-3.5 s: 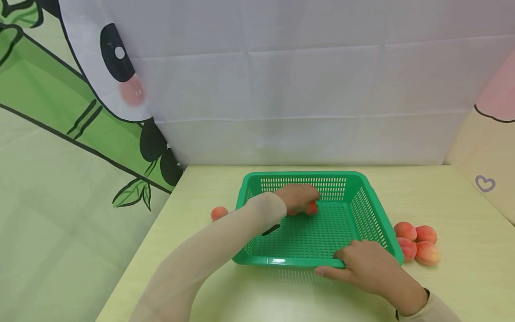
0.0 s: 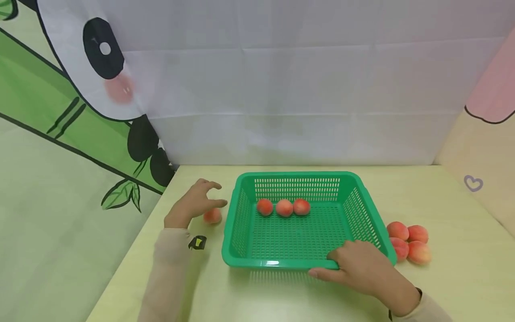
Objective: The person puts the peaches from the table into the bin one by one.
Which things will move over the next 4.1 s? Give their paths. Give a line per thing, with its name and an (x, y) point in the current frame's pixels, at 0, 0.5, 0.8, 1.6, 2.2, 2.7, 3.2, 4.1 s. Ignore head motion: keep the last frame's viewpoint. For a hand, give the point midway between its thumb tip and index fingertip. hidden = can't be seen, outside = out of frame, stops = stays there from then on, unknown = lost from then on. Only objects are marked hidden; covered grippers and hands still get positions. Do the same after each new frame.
pale pink-orange peach: (212, 216) (214, 214) (215, 212) (210, 190) (212, 169) (225, 163) (240, 162) (265, 167)
left hand: (216, 195) (217, 214) (218, 217) (214, 190) (215, 166) (228, 161) (242, 163) (263, 172)

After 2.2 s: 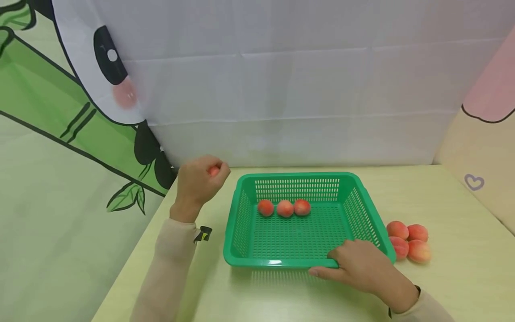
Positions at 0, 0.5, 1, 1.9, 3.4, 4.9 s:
pale pink-orange peach: (213, 171) (226, 165) (242, 164) (266, 168) (280, 188) (294, 201)
left hand: (217, 169) (229, 163) (243, 165) (263, 173) (276, 191) (291, 206)
right hand: (319, 271) (319, 271) (320, 271) (320, 273) (310, 288) (310, 288)

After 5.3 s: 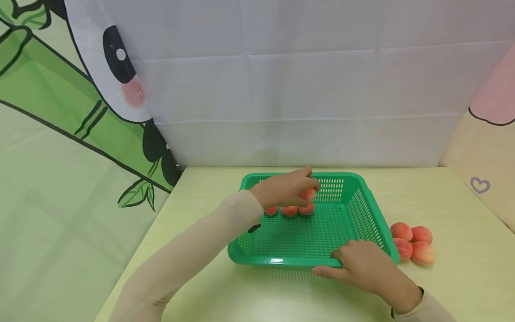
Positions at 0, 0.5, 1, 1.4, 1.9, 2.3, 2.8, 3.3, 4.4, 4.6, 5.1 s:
pale pink-orange peach: (309, 194) (311, 198) (313, 199) (315, 201) (317, 201) (320, 203) (325, 204) stops
left hand: (304, 201) (307, 205) (308, 203) (310, 203) (312, 202) (317, 201) stops

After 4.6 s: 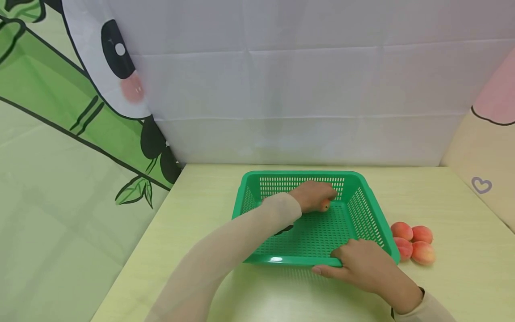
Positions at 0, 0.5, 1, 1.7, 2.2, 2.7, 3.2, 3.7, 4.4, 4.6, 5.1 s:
left hand: (315, 201) (316, 203) (318, 207) (321, 206) (326, 200) (330, 203) (295, 224) (276, 249) (265, 275) stops

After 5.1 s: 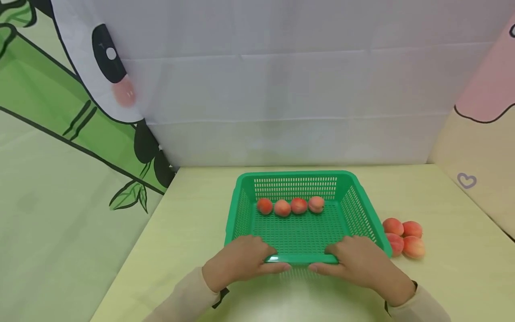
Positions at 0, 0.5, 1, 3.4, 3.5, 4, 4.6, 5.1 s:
deep red peach: (394, 244) (394, 244) (394, 244) (389, 224) (390, 220) (393, 209) (386, 206) (382, 211)
right hand: (317, 267) (361, 211) (387, 203) (370, 227) (371, 226) (374, 214) (368, 208) (362, 215)

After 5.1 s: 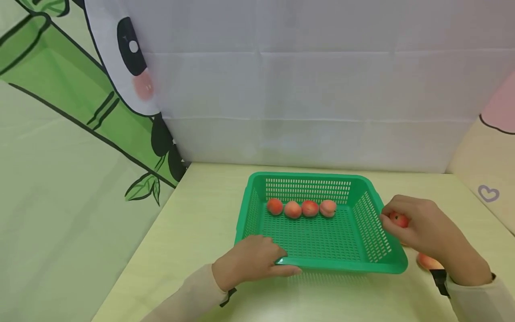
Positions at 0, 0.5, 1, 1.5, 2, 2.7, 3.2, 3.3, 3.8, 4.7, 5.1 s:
deep red peach: (398, 220) (395, 215) (386, 213) (382, 212) (378, 210) (371, 206) (366, 202) (365, 201) (354, 199) (326, 199) (321, 201)
right hand: (376, 222) (371, 218) (363, 216) (359, 215) (356, 213) (349, 208) (345, 203) (344, 202) (334, 201) (311, 203) (308, 203)

